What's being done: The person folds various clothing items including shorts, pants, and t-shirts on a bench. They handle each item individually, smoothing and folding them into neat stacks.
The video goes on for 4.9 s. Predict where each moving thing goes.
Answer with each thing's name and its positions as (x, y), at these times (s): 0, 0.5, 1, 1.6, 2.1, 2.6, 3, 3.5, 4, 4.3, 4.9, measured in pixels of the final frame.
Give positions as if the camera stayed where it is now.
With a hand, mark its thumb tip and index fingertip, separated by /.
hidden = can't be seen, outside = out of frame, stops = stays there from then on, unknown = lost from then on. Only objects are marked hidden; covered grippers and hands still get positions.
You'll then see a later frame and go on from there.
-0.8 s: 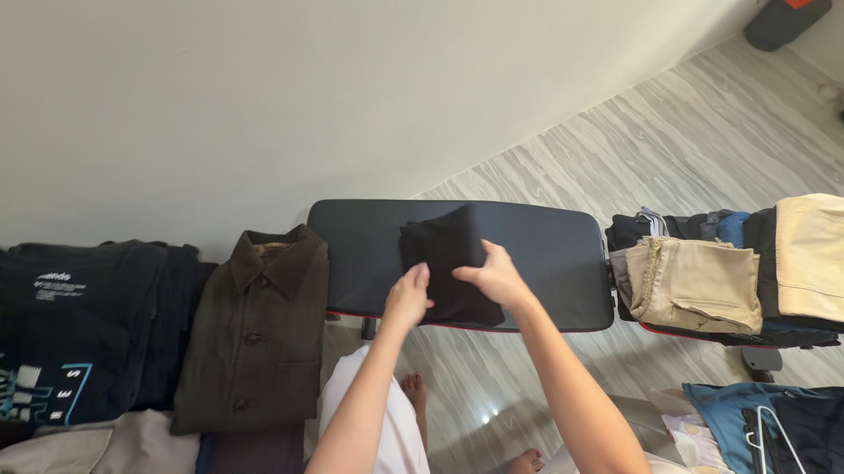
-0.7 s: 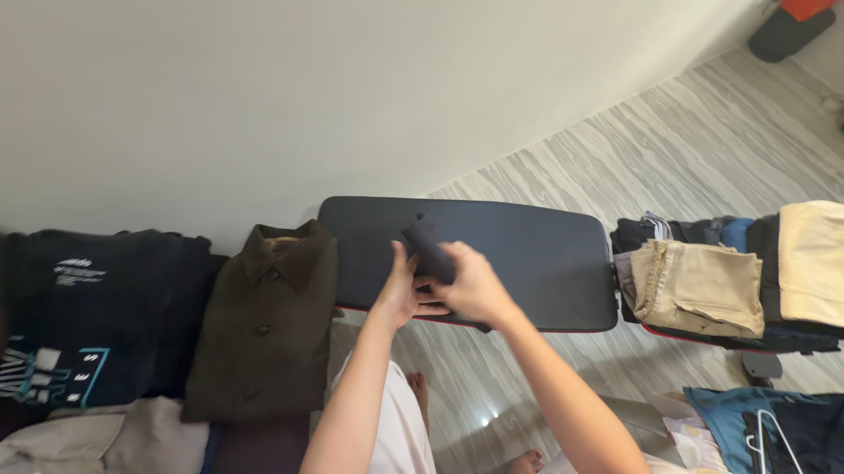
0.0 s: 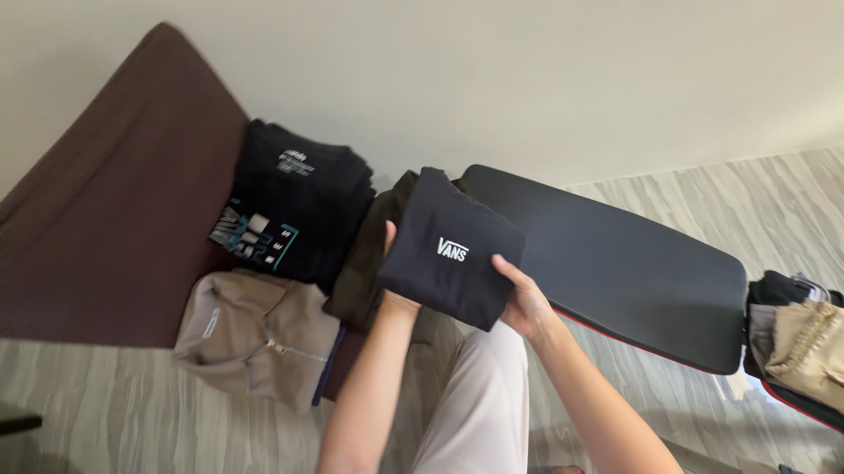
black Vans t-shirt: (451, 250) (312, 172) (318, 210) (323, 216) (250, 205) stops
left hand: (386, 221)/(433, 203) (218, 218)/(219, 183) (243, 243)/(236, 230) (335, 237)/(300, 193) (588, 338)/(602, 312) outside outside outside outside outside outside
right hand: (492, 260)/(481, 254) (323, 216)/(333, 186) (329, 232)/(349, 197) (408, 209)/(443, 174) (650, 338)/(652, 312) outside outside outside outside outside outside

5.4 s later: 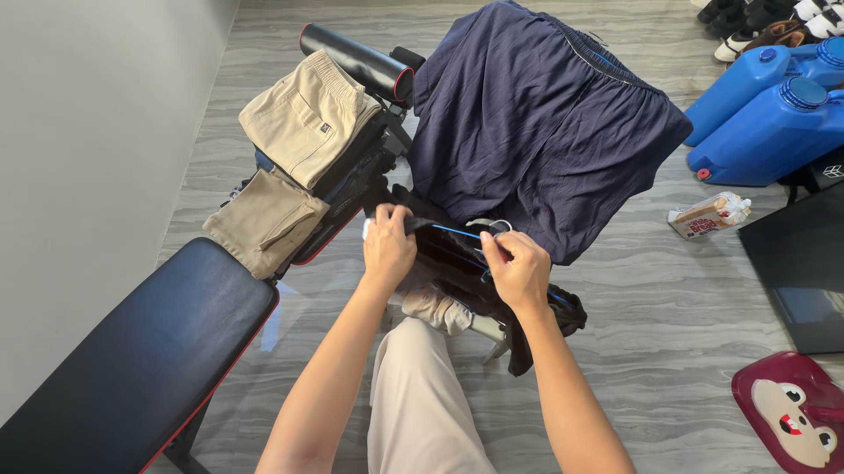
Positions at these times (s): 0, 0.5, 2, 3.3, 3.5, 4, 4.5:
black Champion shorts: (468, 274) (458, 276) (247, 297) (160, 423) (179, 422) (187, 401) (178, 373)
blue wire hanger: (472, 240) (461, 246) (487, 280) stops
left hand: (410, 235)/(407, 212) (375, 229)/(380, 224) (176, 232)/(133, 238) (116, 376)/(144, 351) (102, 382)/(132, 358) (155, 400)/(194, 356) (121, 403)/(155, 366)
right hand: (484, 234)/(497, 251) (513, 253)/(510, 263) (387, 247)/(396, 224) (213, 382)/(197, 351) (213, 372)/(192, 346) (178, 347)/(177, 332) (243, 277)/(236, 249)

